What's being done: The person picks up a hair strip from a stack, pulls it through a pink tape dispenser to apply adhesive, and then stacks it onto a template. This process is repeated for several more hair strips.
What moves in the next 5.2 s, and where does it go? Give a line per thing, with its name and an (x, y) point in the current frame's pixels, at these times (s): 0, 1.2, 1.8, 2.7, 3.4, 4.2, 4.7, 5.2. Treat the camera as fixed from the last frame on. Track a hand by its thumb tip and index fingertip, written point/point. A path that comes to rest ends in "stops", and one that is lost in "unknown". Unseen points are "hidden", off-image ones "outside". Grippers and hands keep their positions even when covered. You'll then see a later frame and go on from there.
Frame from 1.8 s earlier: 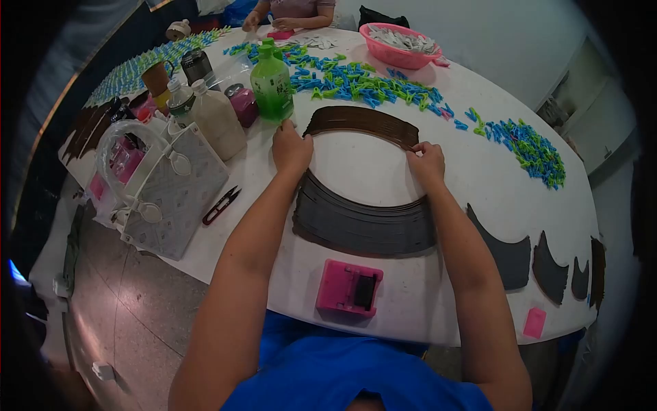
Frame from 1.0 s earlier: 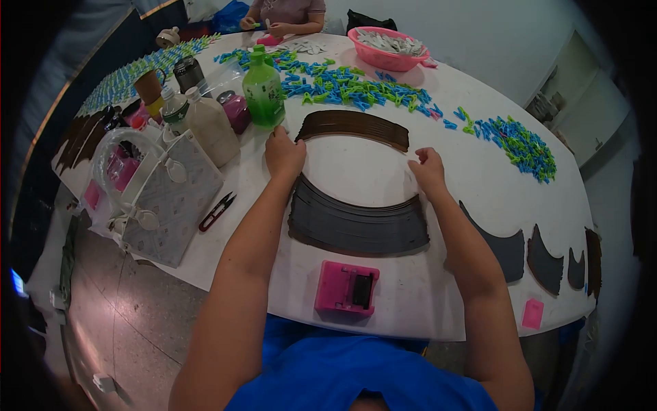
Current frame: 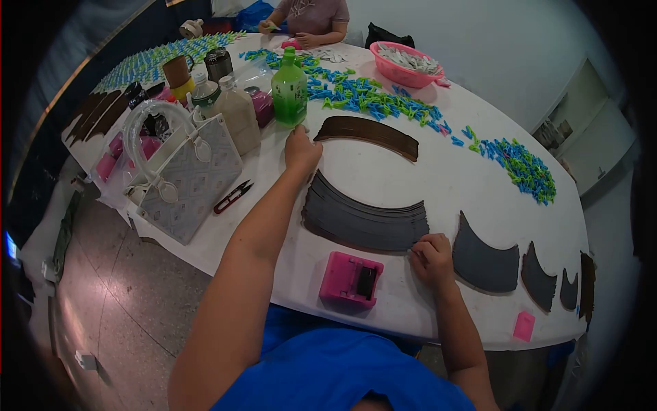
thin brown strip: (357, 247) (325, 241) (321, 195) (309, 209) (294, 249) (381, 280) (399, 284) (434, 282)
left hand: (317, 142)/(305, 133) (382, 261)/(381, 255) (354, 261)/(359, 264) (341, 266)/(346, 269) (344, 282)/(352, 278) (348, 284)/(358, 281) (349, 281)/(362, 280) (368, 282)/(377, 279)
right hand: (414, 253)/(418, 250) (409, 256)/(414, 254) (377, 278)/(379, 270) (373, 279)/(370, 270) (393, 285)/(382, 281) (438, 295)/(433, 292) (466, 301)/(463, 297) (499, 287)/(498, 283)

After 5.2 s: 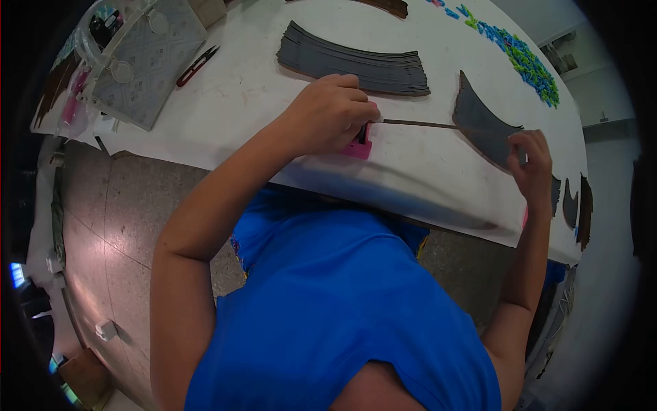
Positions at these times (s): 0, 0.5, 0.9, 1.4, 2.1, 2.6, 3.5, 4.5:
thin brown strip: (441, 125) (467, 85) (409, 72) (406, 9) (350, 9) (348, 1) stops
left hand: (360, 121)/(371, 116) (377, 107)/(383, 100) (309, 71)/(315, 60) (294, 23)/(298, 12) (291, 7)/outside (290, 7)/outside (289, 2)/outside (289, 2)/outside
right hand: (516, 149)/(516, 143) (557, 91)/(554, 77) (513, 120)/(508, 117) (482, 67)/(483, 59) (411, 24)/(413, 24) (399, 26)/(401, 25) (399, 25)/(402, 24) (405, 27)/(414, 23)

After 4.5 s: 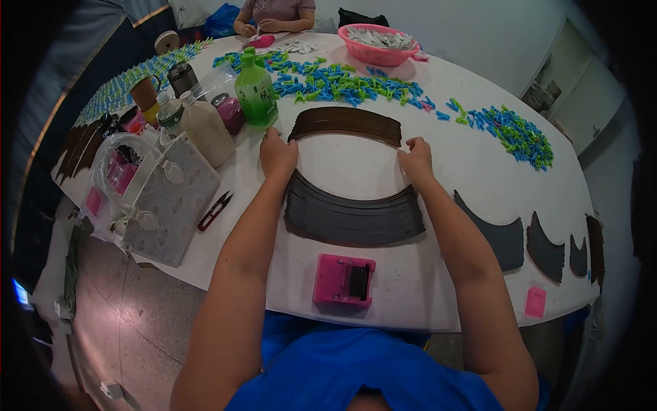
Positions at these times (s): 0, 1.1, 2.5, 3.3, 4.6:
thin brown strip: (351, 244) (351, 244) (294, 202) (321, 188) (284, 248)
left hand: (291, 141)/(277, 134) (285, 148)/(276, 138) (343, 273)/(348, 271) (350, 280)/(350, 280) (340, 285)/(351, 282)
right hand: (400, 152)/(408, 144) (402, 249)/(403, 245) (381, 275)/(382, 269) (359, 279)/(356, 269) (388, 283)/(378, 281)

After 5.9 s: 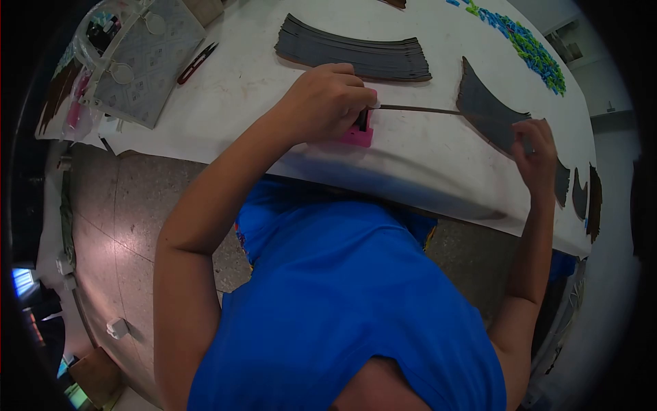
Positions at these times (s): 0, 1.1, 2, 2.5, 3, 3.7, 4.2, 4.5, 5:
thin brown strip: (436, 110) (404, 40) outside (341, 2) outside stops
left hand: (356, 105)/(368, 102) (296, 60)/(298, 48) outside (279, 7)/(274, 1) (282, 2)/outside (284, 2)/outside (285, 0)/outside outside outside
right hand: (520, 139)/(516, 129) (512, 109)/(501, 100) (424, 9)/(427, 9) (400, 23)/(403, 21) (398, 18)/(401, 16) (399, 16)/(400, 14) (397, 16)/(400, 14) (398, 15)/(407, 14) (398, 15)/(408, 14)

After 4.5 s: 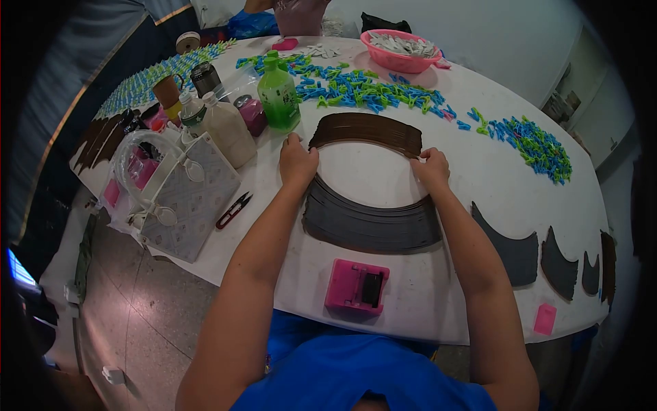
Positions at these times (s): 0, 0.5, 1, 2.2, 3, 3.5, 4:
right hand: (414, 161)/(422, 157) (414, 161)/(423, 157) (417, 159)/(425, 156) (416, 160)/(427, 156) (417, 160)/(427, 157) (418, 160)/(428, 155) (415, 261)/(420, 266)

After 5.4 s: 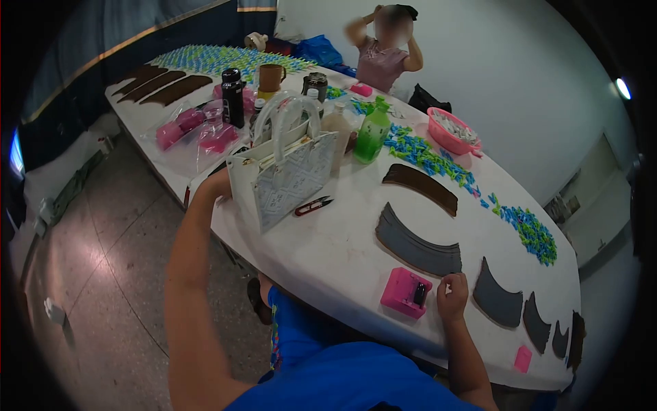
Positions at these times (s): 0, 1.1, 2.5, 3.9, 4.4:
thin white stick: hidden hidden hidden (149, 192) (423, 243)
left hand: (251, 186)/(255, 174) (251, 165)/(256, 159) (222, 156)/(223, 152) (145, 190)/(137, 187) (422, 259)/(413, 242)
right hand: (445, 283)/(446, 282) (443, 282)/(444, 283) (444, 281)/(442, 282) (447, 282)/(449, 281) (429, 278)/(444, 265)

